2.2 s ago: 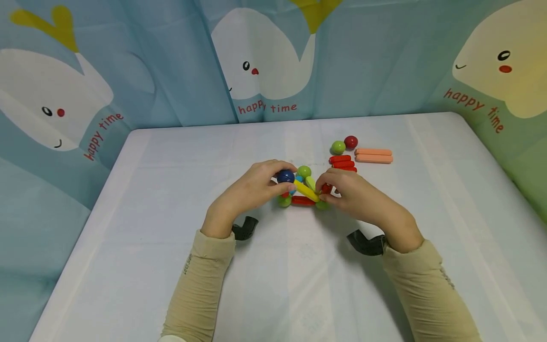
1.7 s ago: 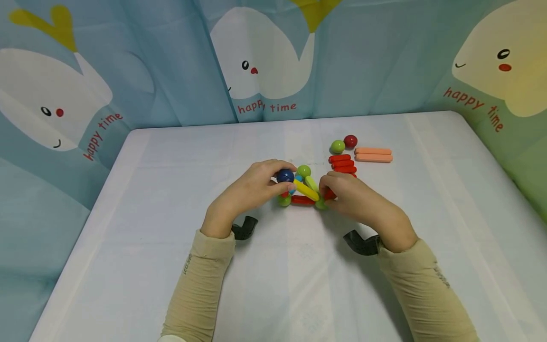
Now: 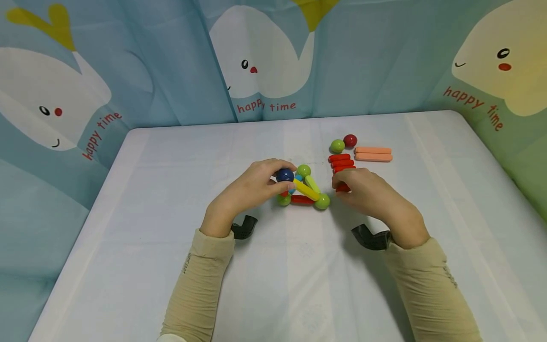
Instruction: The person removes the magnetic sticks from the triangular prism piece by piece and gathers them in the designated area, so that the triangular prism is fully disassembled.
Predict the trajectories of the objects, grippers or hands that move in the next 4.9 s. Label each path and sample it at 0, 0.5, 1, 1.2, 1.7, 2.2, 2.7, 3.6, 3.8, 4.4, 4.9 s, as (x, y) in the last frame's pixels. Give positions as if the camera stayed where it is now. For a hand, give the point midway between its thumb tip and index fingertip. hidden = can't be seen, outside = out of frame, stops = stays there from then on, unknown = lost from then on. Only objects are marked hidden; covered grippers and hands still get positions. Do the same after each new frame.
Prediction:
magnetic stick and ball structure: (296, 189) (296, 189) (296, 189) (295, 189) (295, 190) (295, 190) (296, 190) (284, 195) (282, 198) (285, 200) (283, 196)
green magnetic ball: (304, 170) (304, 170) (304, 170) (304, 170) (304, 170) (304, 170) (303, 171) (321, 185) stops
lime green magnetic stick: (313, 184) (313, 184) (313, 184) (313, 184) (313, 184) (313, 184) (313, 186) (310, 198) (309, 200) stops
light blue magnetic stick: (297, 180) (297, 180) (297, 180) (297, 180) (297, 180) (297, 180) (297, 180) (300, 183) (299, 185) stops
green magnetic ball: (322, 201) (322, 201) (322, 201) (322, 201) (322, 201) (322, 201) (322, 201) (300, 212) stops
left hand: (306, 179) (306, 179) (307, 179) (306, 180) (306, 180) (306, 180) (308, 181) (269, 186) (267, 187) (316, 192) (320, 199)
right hand: (347, 194) (359, 186) (354, 185) (352, 187) (353, 184) (359, 184) (328, 184) (324, 197) stops

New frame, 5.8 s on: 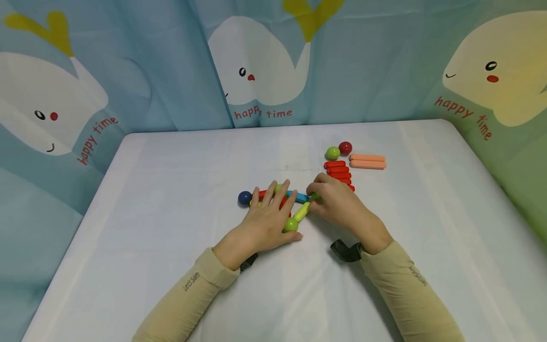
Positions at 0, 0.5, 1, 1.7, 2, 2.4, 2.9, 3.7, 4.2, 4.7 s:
green magnetic ball: (315, 196) (322, 190) (330, 179) (330, 147) (328, 143) stops
right hand: (320, 201) (327, 194) (336, 182) (336, 152) (334, 145) (339, 140) (343, 145) (343, 143) (343, 137) (338, 148)

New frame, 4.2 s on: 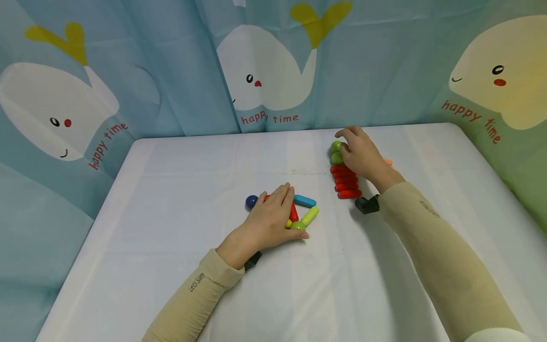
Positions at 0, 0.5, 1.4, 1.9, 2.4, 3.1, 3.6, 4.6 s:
lime green magnetic stick: hidden hidden (309, 216) (310, 223) (310, 224) (311, 223) (323, 217) (349, 200)
right hand: (350, 141) (345, 153) (321, 215) (315, 230) (315, 231) (318, 229) (328, 221) (354, 204)

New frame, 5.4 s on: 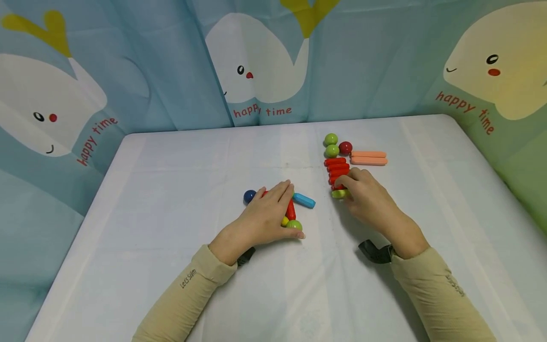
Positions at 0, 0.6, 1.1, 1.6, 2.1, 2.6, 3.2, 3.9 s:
light blue magnetic stick: hidden (307, 203) (312, 205) (313, 205) (314, 208) (318, 208) (336, 199) (340, 198)
right hand: (352, 193) (324, 206) (318, 208) (317, 207) (318, 209) (323, 209) (342, 200) (348, 199)

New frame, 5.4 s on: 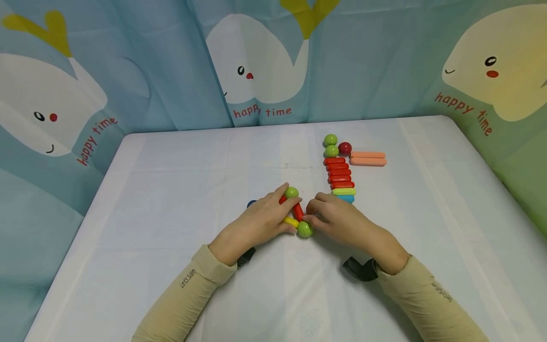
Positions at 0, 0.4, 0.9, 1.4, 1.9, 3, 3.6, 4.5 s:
green magnetic ball: (305, 229) (305, 225) (308, 224) (309, 225) (317, 220) (339, 187) (342, 161) (347, 137)
right hand: (317, 220) (314, 227) (308, 227) (313, 230) (320, 226) (342, 193) (347, 167) (354, 138)

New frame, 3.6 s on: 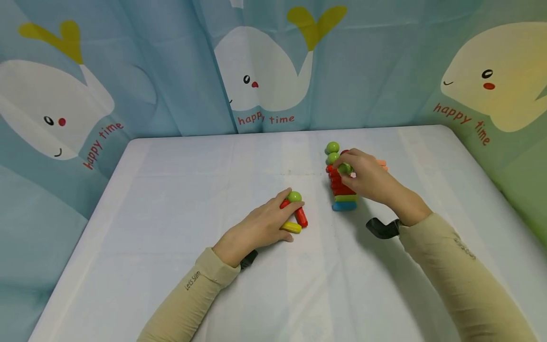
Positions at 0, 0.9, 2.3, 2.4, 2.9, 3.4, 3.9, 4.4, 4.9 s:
green magnetic ball: (344, 168) (350, 145) stops
right hand: (350, 174) (356, 146) (358, 145) (358, 146) (360, 144) (366, 137) (347, 156) (309, 193) (307, 201)

